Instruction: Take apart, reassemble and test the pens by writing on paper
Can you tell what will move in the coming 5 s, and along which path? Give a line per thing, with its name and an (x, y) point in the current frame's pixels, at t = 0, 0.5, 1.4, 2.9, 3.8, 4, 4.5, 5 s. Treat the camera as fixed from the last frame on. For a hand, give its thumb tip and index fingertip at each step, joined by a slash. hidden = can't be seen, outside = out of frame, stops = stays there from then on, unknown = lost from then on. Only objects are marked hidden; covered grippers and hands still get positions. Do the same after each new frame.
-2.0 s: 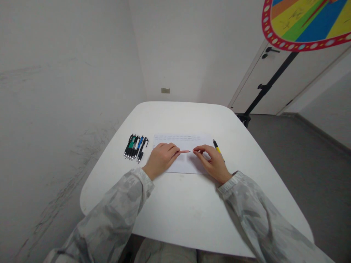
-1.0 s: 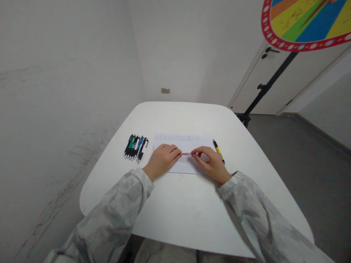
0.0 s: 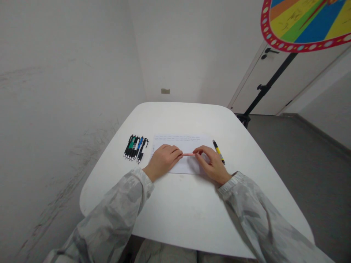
pink pen: (184, 155) (185, 155) (185, 156) (189, 149) (174, 153) (178, 151) (204, 141) (217, 141)
left hand: (183, 156)/(182, 156) (183, 156)/(182, 156) (184, 157)/(183, 156) (179, 151)/(177, 151) (179, 152)/(179, 151) (178, 152)/(180, 149) (176, 149)/(177, 146) (178, 157)/(178, 152)
right hand: (196, 154)/(194, 155) (195, 153)/(196, 160) (195, 154)/(196, 162) (205, 147)/(202, 154) (181, 155)/(176, 145) (183, 152)/(178, 149) (207, 133)/(204, 132) (235, 128)/(231, 140)

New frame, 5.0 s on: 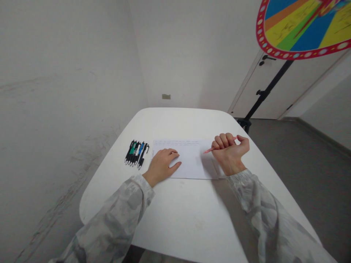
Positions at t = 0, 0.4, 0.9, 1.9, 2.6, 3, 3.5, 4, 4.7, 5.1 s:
pink pen: (219, 146) (220, 147) (221, 146) (221, 146) (208, 139) (212, 140) stops
left hand: (180, 162)/(180, 158) (184, 172)/(181, 161) (184, 171)/(182, 162) unknown
right hand: (236, 133)/(233, 145) (237, 133)/(234, 145) (239, 133)/(236, 145) (239, 130)/(236, 142) (202, 136)/(202, 138) (204, 139)/(202, 143) (204, 139)/(204, 147) (205, 141)/(203, 146) stops

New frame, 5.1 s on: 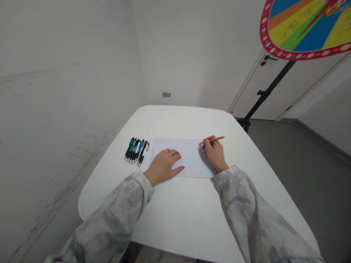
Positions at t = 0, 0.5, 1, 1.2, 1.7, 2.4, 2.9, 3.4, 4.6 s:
pink pen: (212, 140) (212, 140) (212, 140) (213, 140) (214, 140) (214, 140) (214, 140) hidden (224, 149)

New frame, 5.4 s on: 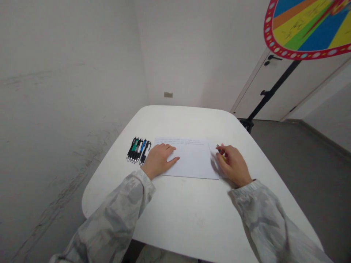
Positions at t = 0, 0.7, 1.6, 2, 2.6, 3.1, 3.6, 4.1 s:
white pen with black grip: (146, 153) (151, 148) (151, 149) (151, 149) (152, 149) (152, 149) (152, 147) (180, 155)
left hand: (178, 158)/(176, 151) (150, 149)/(147, 150) (151, 150)/(148, 151) (151, 150)/(148, 151) (151, 150)/(148, 151) (151, 150)/(148, 151) (152, 147)/(149, 147) (182, 157)/(179, 155)
right hand: (217, 154)/(216, 150) (203, 164)/(199, 163) (227, 149)/(231, 147) (222, 149)/(226, 149) (220, 148)/(224, 150) (221, 148)/(225, 150) (227, 150)/(227, 149) (195, 158)/(193, 153)

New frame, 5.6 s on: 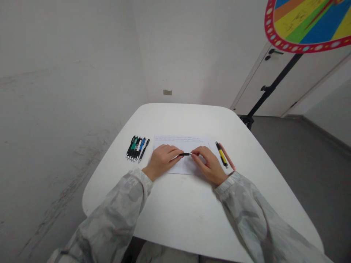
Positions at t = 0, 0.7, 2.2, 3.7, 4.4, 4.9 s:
right hand: (193, 156)/(191, 157) (200, 150)/(197, 153) (198, 150)/(196, 155) (196, 150)/(194, 151) stops

